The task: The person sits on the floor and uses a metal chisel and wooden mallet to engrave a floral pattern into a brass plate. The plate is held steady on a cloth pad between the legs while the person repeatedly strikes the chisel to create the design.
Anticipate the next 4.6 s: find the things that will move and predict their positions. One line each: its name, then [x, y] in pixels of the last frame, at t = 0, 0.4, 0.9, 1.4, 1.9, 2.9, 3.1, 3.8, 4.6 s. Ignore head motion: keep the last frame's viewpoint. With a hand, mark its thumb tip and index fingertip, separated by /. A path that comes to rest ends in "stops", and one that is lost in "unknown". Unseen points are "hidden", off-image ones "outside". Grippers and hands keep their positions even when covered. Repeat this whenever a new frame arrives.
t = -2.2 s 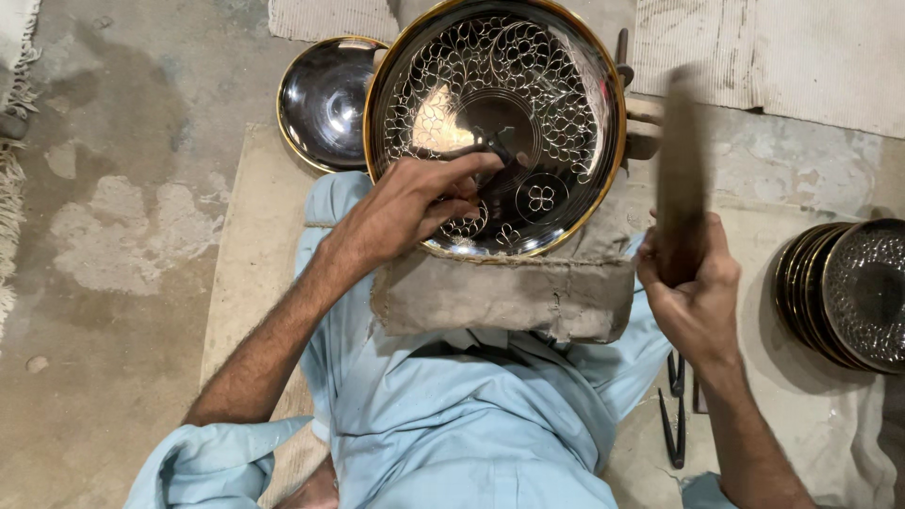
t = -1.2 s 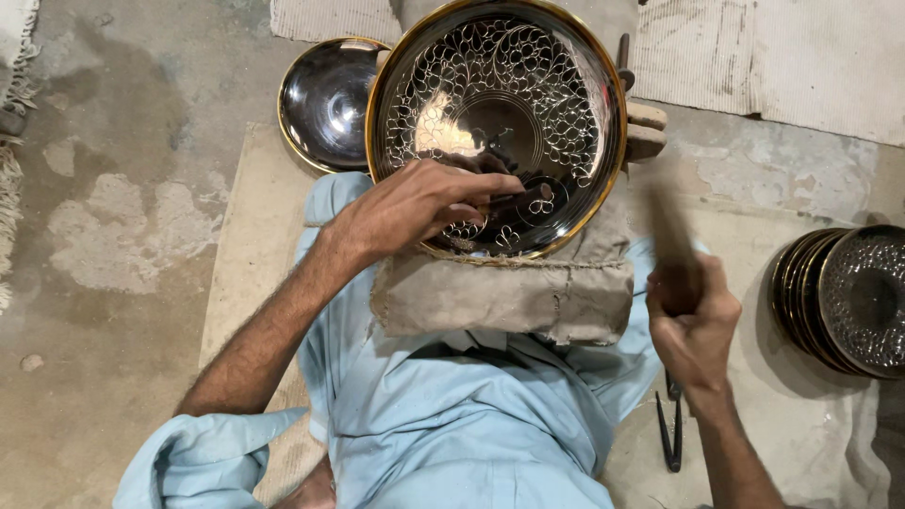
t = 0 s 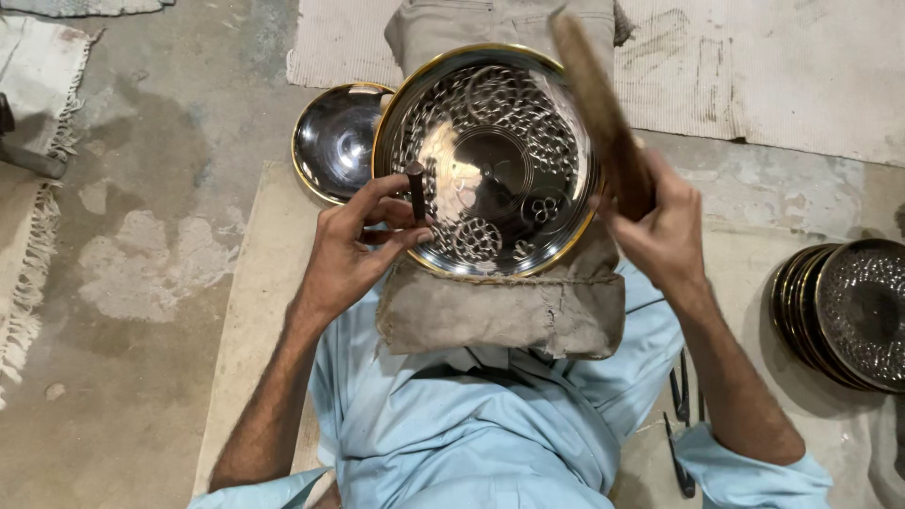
wooden mallet stick: [604, 116] [638, 141] [685, 271] [601, 260] [708, 260] [724, 339] [679, 311] [660, 284] [631, 126]
dark metal chisel: [417, 195] [474, 201] [532, 209] [454, 154] [547, 227] [568, 275] [562, 265] [543, 243] [487, 216]
left hand: [424, 235]/[413, 179] [480, 241]/[466, 173] [527, 249]/[549, 201] [462, 205]/[451, 141] [536, 268]/[569, 222] [532, 280]/[580, 263] [530, 277]/[574, 251] [510, 270]/[552, 233] [501, 250]/[478, 194]
right hand: [596, 200]/[612, 166] [612, 227]/[639, 205] [666, 340]/[698, 300] [700, 319]/[658, 250] [698, 327]/[734, 283] [672, 362]/[707, 328] [680, 362]/[718, 314] [695, 343]/[705, 287] [708, 199]/[687, 108]

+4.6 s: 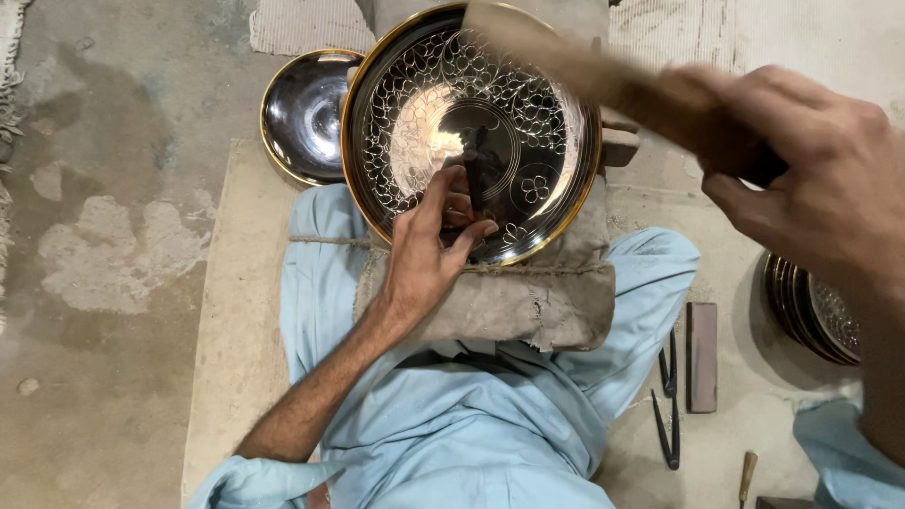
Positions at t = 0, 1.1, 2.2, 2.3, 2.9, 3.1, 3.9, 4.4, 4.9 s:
wooden mallet stick: [629, 92] [633, 173] [668, 253] [672, 254] [677, 279] [658, 259] [647, 212] [582, 123] [569, 129]
dark metal chisel: [477, 191] [498, 202] [553, 226] [554, 231] [548, 240] [545, 230] [489, 187] [451, 189] [463, 184]
left hand: [492, 226]/[468, 168] [501, 236]/[511, 177] [512, 240]/[556, 214] [519, 228]/[561, 218] [508, 240]/[554, 226] [516, 241]/[562, 208] [488, 216]/[494, 159] [476, 214]/[444, 162] [485, 218]/[455, 168]
right hand: [707, 170]/[689, 71] [718, 228]/[694, 155] [671, 317]/[707, 261] [671, 317]/[711, 263] [666, 312]/[709, 267] [670, 305]/[696, 250] [692, 271]/[689, 200] [692, 177]/[663, 102] [675, 146]/[607, 91]

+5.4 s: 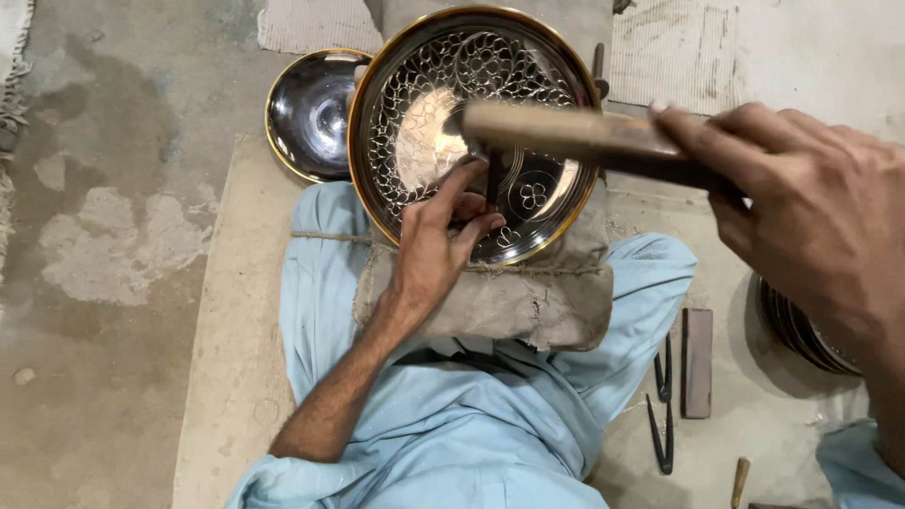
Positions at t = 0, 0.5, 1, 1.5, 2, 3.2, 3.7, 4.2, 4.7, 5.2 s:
wooden mallet stick: [615, 144] [647, 181] [688, 217] [640, 249] [635, 264] [621, 164] [552, 112] [573, 125] [532, 81] [550, 88]
dark metal chisel: [493, 181] [518, 197] [544, 206] [549, 223] [547, 237] [448, 185] [447, 189] [442, 186] [443, 198] [451, 192]
left hand: [494, 217]/[487, 167] [506, 224]/[519, 173] [513, 236]/[551, 188] [517, 245]/[563, 207] [507, 231]/[557, 218] [468, 220]/[436, 166] [469, 219]/[440, 174] [469, 216]/[431, 171] [478, 222]/[437, 187] [481, 222]/[444, 183]
right hand: [713, 192]/[682, 132] [704, 248]/[707, 173] [690, 280]/[730, 220] [677, 299]/[686, 246] [662, 313]/[678, 266] [670, 233]/[667, 162] [648, 139]/[602, 83] [660, 139]/[598, 93] [644, 122]/[581, 45] [646, 128]/[594, 65]

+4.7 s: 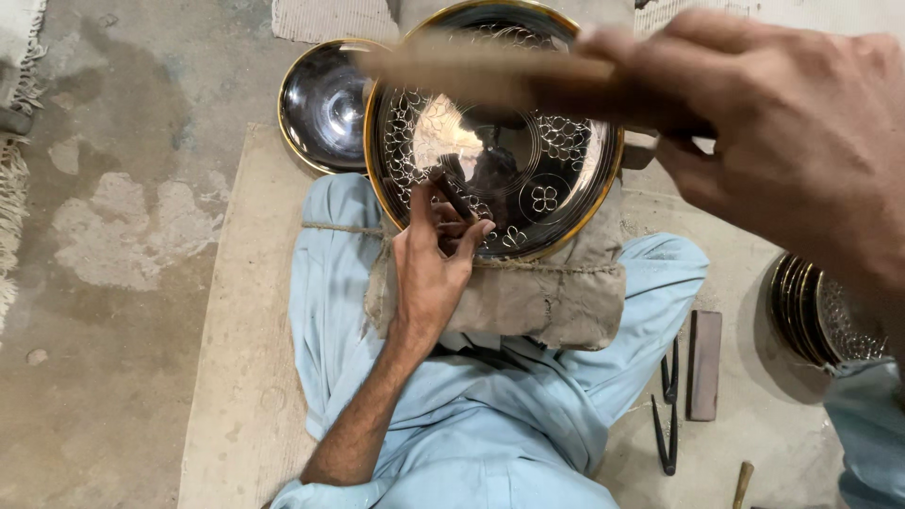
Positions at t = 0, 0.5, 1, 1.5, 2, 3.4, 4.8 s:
wooden mallet stick: [552, 82] [569, 89] [598, 88] [694, 195] [654, 289] [733, 273] [636, 105]
dark metal chisel: [454, 198] [462, 192] [485, 185] [533, 206] [556, 251] [567, 235] [502, 184]
left hand: [489, 223]/[448, 186] [492, 223]/[455, 183] [503, 225]/[482, 175] [520, 244]/[534, 188] [515, 271]/[570, 230] [526, 252]/[580, 224] [515, 229]/[496, 165]
right hand: [667, 127]/[605, 47] [668, 133]/[616, 67] [694, 163]/[662, 83] [696, 261]/[714, 182] [671, 333]/[689, 292] [683, 312]/[745, 272] [733, 175]/[709, 83]

